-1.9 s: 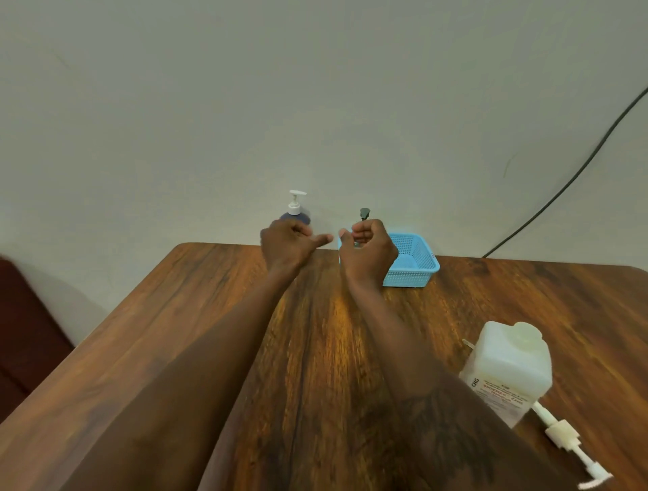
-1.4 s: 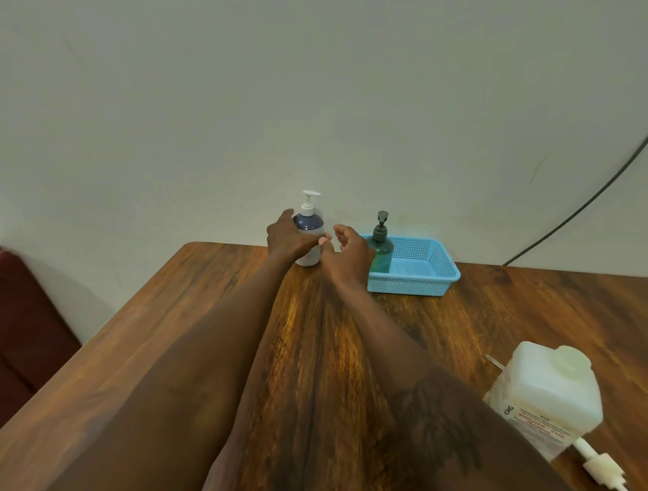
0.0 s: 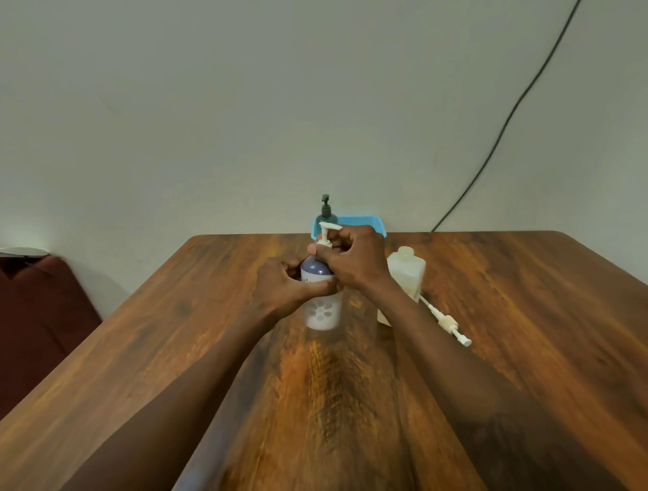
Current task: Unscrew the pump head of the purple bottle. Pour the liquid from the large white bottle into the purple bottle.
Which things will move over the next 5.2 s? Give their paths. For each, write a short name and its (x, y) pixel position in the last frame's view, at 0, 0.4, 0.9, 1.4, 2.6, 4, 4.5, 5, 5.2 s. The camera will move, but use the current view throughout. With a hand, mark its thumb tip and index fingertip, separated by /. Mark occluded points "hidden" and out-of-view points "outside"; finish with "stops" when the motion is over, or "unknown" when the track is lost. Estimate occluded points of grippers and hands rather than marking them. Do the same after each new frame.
purple bottle: (321, 292) (328, 307) (330, 307) (327, 310) (304, 304) (354, 287) stops
small white pump head: (326, 236) (339, 249) (338, 251) (340, 258) (349, 304) (358, 334) stops
large white bottle: (404, 280) (404, 280) (404, 280) (404, 280) (404, 280) (399, 288) (402, 248) (405, 247) (408, 247)
left hand: (336, 284)/(321, 267) (349, 296)/(327, 277) (352, 296)/(329, 270) (344, 307)/(331, 275) (324, 302)/(296, 273) (370, 288)/(347, 252) (372, 283)/(349, 246) (376, 286)/(352, 246) (376, 288)/(355, 248)
right hand: (312, 248)/(323, 242) (323, 264)/(341, 253) (317, 266)/(338, 249) (330, 276)/(333, 244) (340, 302)/(350, 303) (380, 282)/(414, 253) (378, 257)/(401, 224) (387, 258)/(398, 221) (393, 261)/(399, 222)

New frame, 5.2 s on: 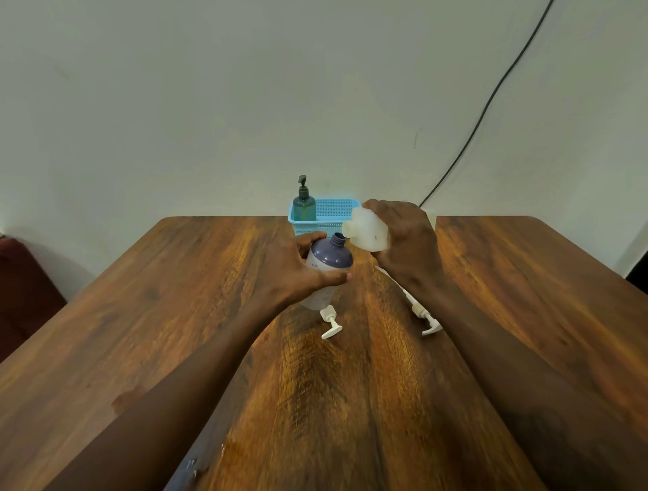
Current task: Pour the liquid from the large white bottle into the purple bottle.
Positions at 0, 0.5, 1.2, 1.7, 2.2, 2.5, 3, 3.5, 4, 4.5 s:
large white bottle: (383, 231) (389, 226) (388, 226) (387, 225) (388, 224) (388, 223) (388, 221) (388, 220) (387, 217) (384, 214)
left hand: (348, 273)/(328, 231) (346, 276)/(328, 235) (344, 281)/(329, 242) (343, 282)/(327, 243) (342, 284)/(326, 247) stops
right hand: (368, 245)/(374, 204) (372, 245)/(370, 204) (378, 244)/(365, 207) (378, 244)/(363, 207) (377, 242)/(363, 206) (375, 241)/(363, 206) (377, 238)/(363, 205) (376, 238)/(360, 204) (376, 236)/(358, 203) (376, 235)/(355, 203)

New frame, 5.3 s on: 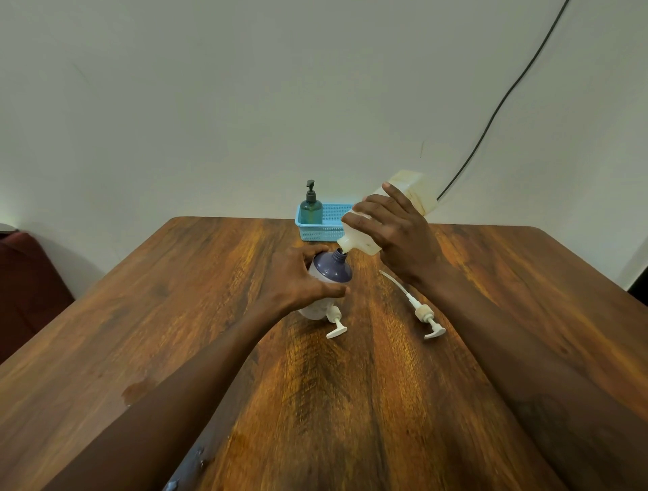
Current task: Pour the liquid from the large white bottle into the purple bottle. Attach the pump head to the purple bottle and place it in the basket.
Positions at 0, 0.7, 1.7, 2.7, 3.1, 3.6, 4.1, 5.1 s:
purple bottle: (325, 282) (327, 281) (326, 281) (279, 290) (282, 288) (289, 290) (311, 283) (334, 270)
small white pump head: (335, 320) (335, 320) (335, 320) (334, 321) (324, 240) (348, 203) (328, 223) (346, 214)
large white bottle: (389, 212) (379, 237) (383, 278) stops
left hand: (346, 287)/(332, 250) (347, 285)/(332, 247) (345, 284)/(327, 246) (295, 291)/(276, 255) (300, 290)/(279, 252) (310, 290)/(287, 253) (331, 282)/(317, 241) (357, 257)/(337, 222)
right hand: (377, 227)/(352, 213) (360, 252)/(367, 212) (371, 282)/(386, 239) (336, 324)/(315, 320) (327, 245)/(323, 235) (352, 205)/(351, 196) (330, 232)/(322, 217) (328, 226)/(346, 196)

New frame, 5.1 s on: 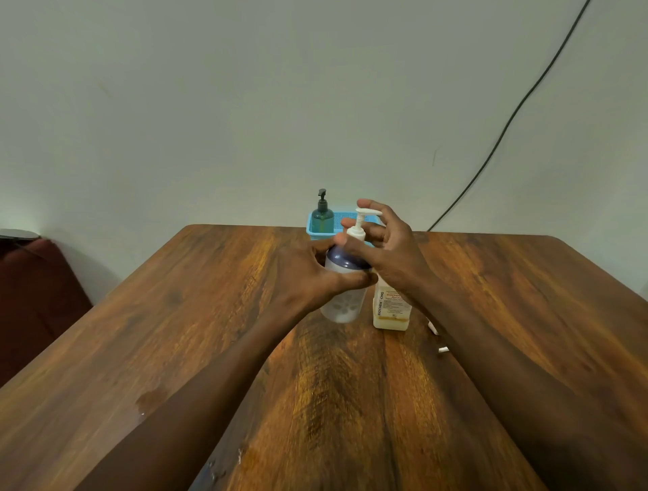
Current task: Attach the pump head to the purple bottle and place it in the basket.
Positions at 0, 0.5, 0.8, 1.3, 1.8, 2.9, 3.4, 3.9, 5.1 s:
purple bottle: (346, 281) (351, 275) (347, 270) (352, 262) (357, 254) (360, 254) (364, 197) (364, 199) (359, 218)
small white pump head: (358, 226) (362, 226) (352, 220) (360, 210) (364, 203) (373, 200) (371, 156) (368, 171) (362, 197)
left hand: (370, 269)/(350, 233) (377, 271)/(360, 237) (372, 263)/(351, 230) (375, 253)/(356, 221) (382, 246)/(359, 215) (382, 246)/(361, 220) (383, 190)/(367, 170) (380, 197)/(368, 183) (367, 218)/(347, 204)
right hand: (341, 237)/(359, 207) (338, 242)/(366, 232) (352, 226)/(351, 211) (354, 219)/(350, 205) (359, 214)/(356, 202) (358, 210)/(362, 199) (361, 171)/(369, 154) (362, 183)/(367, 170) (364, 211)/(372, 199)

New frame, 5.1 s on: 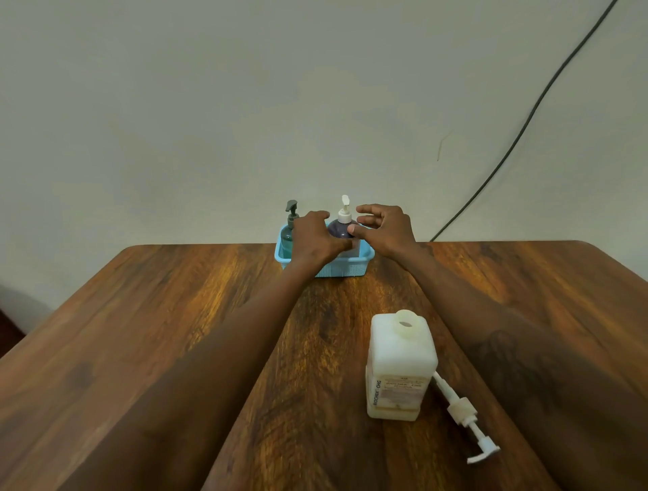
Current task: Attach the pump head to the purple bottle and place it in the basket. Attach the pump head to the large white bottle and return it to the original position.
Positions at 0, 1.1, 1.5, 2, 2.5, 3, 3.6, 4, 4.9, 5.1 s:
purple bottle: (343, 241) (365, 317) stops
large white bottle: (400, 365) (395, 364) (381, 361) (335, 340) (344, 341) (339, 344) (378, 342) (384, 347) (379, 335) (381, 338)
large white pump head: (462, 410) (462, 413) (439, 399) (443, 251) (459, 216) (468, 210) (401, 245) (410, 249) (408, 236) (411, 243)
left hand: (354, 238)/(328, 218) (411, 390)/(389, 313) (395, 377)/(368, 305) (351, 351)/(323, 284) (361, 353)/(328, 285) (354, 354)/(326, 287) (406, 344)/(363, 258) (418, 341)/(379, 264) (416, 330)/(380, 251) (412, 333)/(381, 260)
right hand: (350, 229)/(360, 210) (474, 419)/(444, 425) (445, 400)/(419, 396) (441, 266)/(443, 232) (478, 218)/(470, 194) (481, 213)/(476, 192) (405, 258)/(390, 237) (394, 283)/(408, 247) (400, 263)/(407, 234) (412, 266)/(402, 243)

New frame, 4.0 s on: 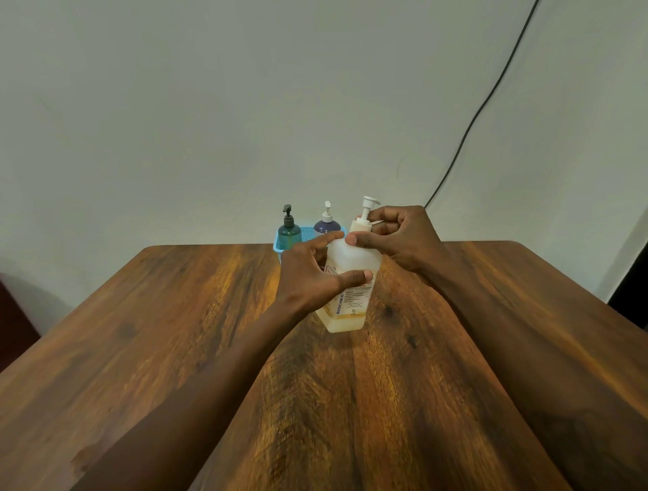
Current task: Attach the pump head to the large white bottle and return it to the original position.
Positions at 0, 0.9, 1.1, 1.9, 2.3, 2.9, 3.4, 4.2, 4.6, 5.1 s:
large white bottle: (349, 282) (346, 275) (348, 279) (357, 276) (354, 272) (353, 267) (355, 269) (363, 267) (358, 274) (365, 286)
large white pump head: (362, 220) (362, 214) (365, 219) (366, 213) (360, 208) (361, 207) (356, 210) (360, 206) (361, 215) (370, 228)
left hand: (366, 268)/(345, 229) (365, 262)/(345, 222) (364, 266)/(346, 228) (375, 260)/(352, 222) (370, 258)/(351, 221) (372, 255)/(351, 216) (368, 260)/(348, 220) (378, 256)/(353, 218) (371, 266)/(353, 229) (370, 282)/(362, 239)
right hand: (351, 233)/(362, 219) (355, 225)/(362, 212) (363, 228)/(359, 218) (352, 221)/(370, 224) (360, 221)/(363, 207) (360, 215)/(358, 205) (358, 219)/(356, 207) (354, 215)/(365, 201) (354, 219)/(345, 189) (378, 199)/(354, 195)

